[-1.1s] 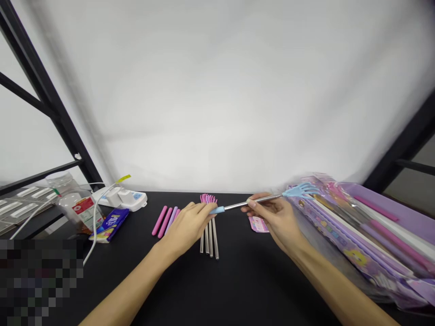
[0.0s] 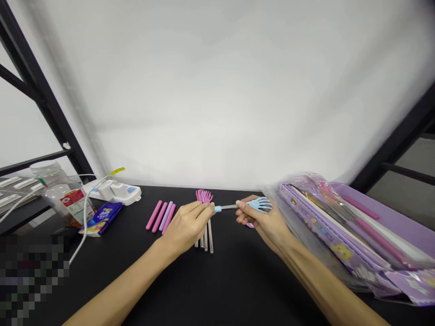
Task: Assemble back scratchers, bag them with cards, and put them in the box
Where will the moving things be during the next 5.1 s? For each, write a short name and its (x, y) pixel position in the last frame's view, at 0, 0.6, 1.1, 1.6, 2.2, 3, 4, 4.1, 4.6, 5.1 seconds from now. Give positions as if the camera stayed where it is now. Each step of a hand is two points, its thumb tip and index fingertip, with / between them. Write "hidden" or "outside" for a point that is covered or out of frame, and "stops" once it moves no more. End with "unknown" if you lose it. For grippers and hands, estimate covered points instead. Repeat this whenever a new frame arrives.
blue-claw metal scratcher rod: (241, 206) (237, 199) (229, 204) (225, 203) (230, 205) (247, 196) (257, 196) (260, 196) (254, 197) (251, 199)
light blue handle grip: (215, 209) (169, 213) (139, 227) (94, 235) (86, 246) hidden (229, 206) (228, 210) hidden hidden
left hand: (211, 212)/(217, 208) (213, 206)/(212, 204) (219, 207)/(215, 206) (222, 209)/(219, 203) (224, 208)/(224, 204) (215, 211)/(213, 204) (224, 212)/(225, 205) (228, 215)/(225, 218) (231, 214)/(223, 218) (228, 214)/(218, 224)
right hand: (238, 201)/(239, 204) (248, 192)/(250, 196) (254, 191)/(255, 193) (257, 189)/(257, 193) (253, 189)/(249, 197) (276, 179)/(267, 189) (259, 184)/(250, 195) (262, 185)/(254, 195) (265, 182)/(256, 193) (259, 186)/(251, 198)

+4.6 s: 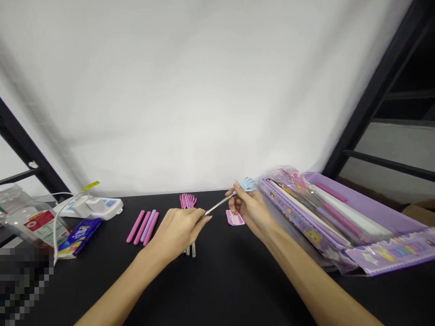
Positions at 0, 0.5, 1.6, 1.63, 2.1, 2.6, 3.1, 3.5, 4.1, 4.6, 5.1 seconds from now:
blue-claw metal scratcher rod: (228, 197) (226, 199) (237, 182) (237, 184) (233, 190) (245, 213) (223, 201) (210, 217) (210, 205) (222, 198) (217, 181)
light blue handle grip: hidden hidden (212, 215) (212, 217) (216, 211) (216, 227) (199, 212) hidden hidden hidden (199, 203)
clear plastic bag: hidden hidden hidden hidden hidden (280, 225) (236, 203) (241, 192) (241, 192) (229, 196) (219, 185)
left hand: (208, 217)/(202, 221) (205, 216)/(198, 228) (212, 230)/(208, 234) (214, 230)/(210, 234) (221, 209)/(220, 210) (227, 225)/(227, 225) (204, 213)/(206, 215) (196, 222)/(191, 233) (196, 214)/(197, 217) (205, 210)/(206, 194) (206, 206)/(197, 214)
right hand: (235, 182)/(230, 193) (231, 186)/(227, 198) (234, 184)/(227, 189) (233, 185)/(226, 190) (256, 194)/(251, 192) (278, 209)/(275, 206) (236, 196)/(240, 196) (241, 193)/(249, 175) (242, 192)/(250, 174) (224, 199)/(230, 180) (236, 186)/(238, 183)

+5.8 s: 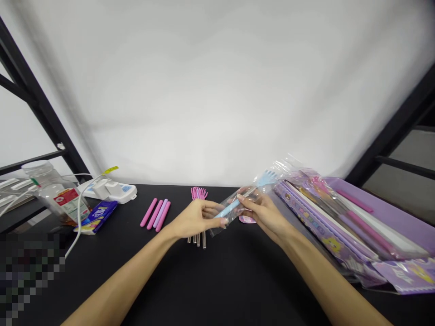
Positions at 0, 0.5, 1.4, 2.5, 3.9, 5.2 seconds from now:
blue-claw metal scratcher rod: (256, 186) (258, 182) (223, 209) (223, 243) (226, 255) (226, 245)
light blue handle grip: (227, 210) (237, 205) (238, 267) (231, 302) (218, 312) (229, 303)
clear plastic bag: (250, 192) (250, 196) (234, 253) (229, 270) (225, 273) (230, 270)
small pink printed card: (247, 219) (247, 219) (247, 219) (246, 205) (237, 210) (226, 202)
left hand: (230, 223)/(228, 220) (231, 246)/(230, 210) (218, 194)/(217, 182) (226, 221)/(223, 194) (234, 233)/(230, 190) (230, 218)/(221, 185)
right hand: (238, 195)/(239, 194) (246, 187)/(247, 184) (228, 240)/(220, 228) (244, 208)/(243, 199) (234, 208)/(239, 200) (232, 208)/(243, 199)

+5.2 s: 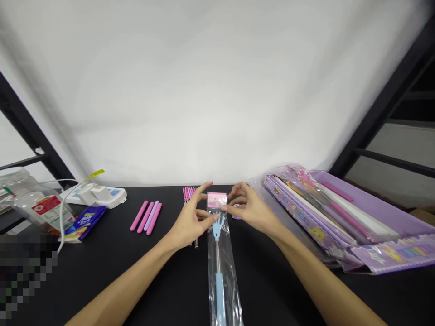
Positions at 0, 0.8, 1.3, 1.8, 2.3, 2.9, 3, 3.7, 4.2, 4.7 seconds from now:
blue-claw metal scratcher rod: (217, 243) (310, 181) (303, 186) stops
light blue handle grip: (220, 300) (337, 216) (329, 214) (320, 212) stops
pink-claw metal scratcher rod: (196, 209) (196, 209) (196, 209) (196, 209) (194, 219) (227, 183) (233, 180) (229, 202) (214, 194) (211, 199)
pink handle grip: (154, 218) (154, 218) (154, 218) (154, 218) (151, 230) (182, 199) (186, 198) (198, 209) (188, 200) (153, 219)
clear plastic bag: (222, 267) (320, 196) (312, 197) stops
small pink printed card: (217, 200) (294, 156) (287, 167) stops
left hand: (220, 215)/(211, 184) (293, 211)/(290, 191) (291, 214)/(294, 197) (222, 195)/(224, 195) (163, 201)/(167, 203) (178, 204)/(184, 202) (182, 203)/(189, 200) (192, 211)/(199, 206) (183, 204)/(190, 197) (196, 208)/(198, 202)
right hand: (222, 206)/(233, 196) (319, 190)/(320, 182) (319, 204)/(319, 196) (251, 192)/(252, 194) (199, 221)/(201, 214) (211, 189)/(214, 188) (216, 185)/(218, 183) (199, 207)/(207, 208) (214, 192)/(218, 195) (200, 201)/(204, 202)

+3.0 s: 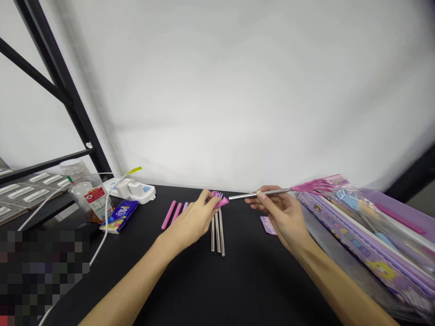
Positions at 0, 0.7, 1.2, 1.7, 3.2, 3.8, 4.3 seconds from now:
pink-claw metal scratcher rod: (280, 191) (280, 216) (256, 204) (253, 209) (244, 198) (237, 204) (241, 200)
pink handle grip: (220, 204) (236, 217) (223, 206) (188, 221) (112, 216) (61, 242) (127, 221)
left hand: (218, 208)/(222, 205) (230, 218)/(235, 214) (218, 209)/(225, 203) (233, 215)/(233, 209) (224, 205)/(220, 199) (229, 208)/(222, 209) (227, 207)/(216, 209)
right hand: (259, 194)/(259, 192) (243, 216)/(248, 218) (257, 201)/(258, 205) (243, 210)/(243, 211) (269, 190)/(262, 196) (286, 186)/(281, 192) (287, 185)/(283, 192)

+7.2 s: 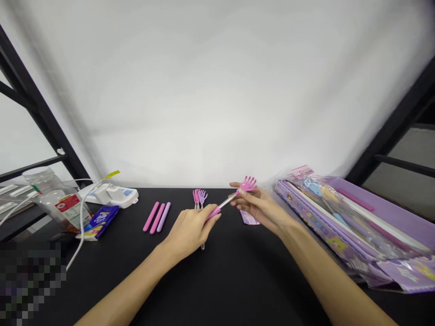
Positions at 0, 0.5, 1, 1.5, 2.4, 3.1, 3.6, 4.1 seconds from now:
pink-claw metal scratcher rod: (237, 193) (236, 195) (236, 192) (230, 186) (213, 180) (228, 207) (226, 198) (228, 196)
pink handle grip: (211, 214) (212, 215) (212, 213) (206, 211) (198, 198) (200, 216) (199, 211) (201, 212)
clear plastic bag: hidden (296, 228) (284, 214) (266, 226) (238, 189) (274, 157) (270, 172) (264, 177)
left hand: (216, 214)/(216, 215) (217, 215)/(220, 210) (220, 214)/(223, 211) (220, 209)/(218, 211) (206, 197)/(206, 197) (210, 216)/(211, 213) (206, 211)/(208, 203) (209, 213)/(210, 201)
right hand: (239, 190)/(234, 188) (286, 214)/(287, 210) (273, 195)/(279, 200) (240, 197)/(245, 202) (232, 205)/(234, 207) (247, 187)/(251, 195) (245, 186)/(247, 194) (238, 190)/(238, 198)

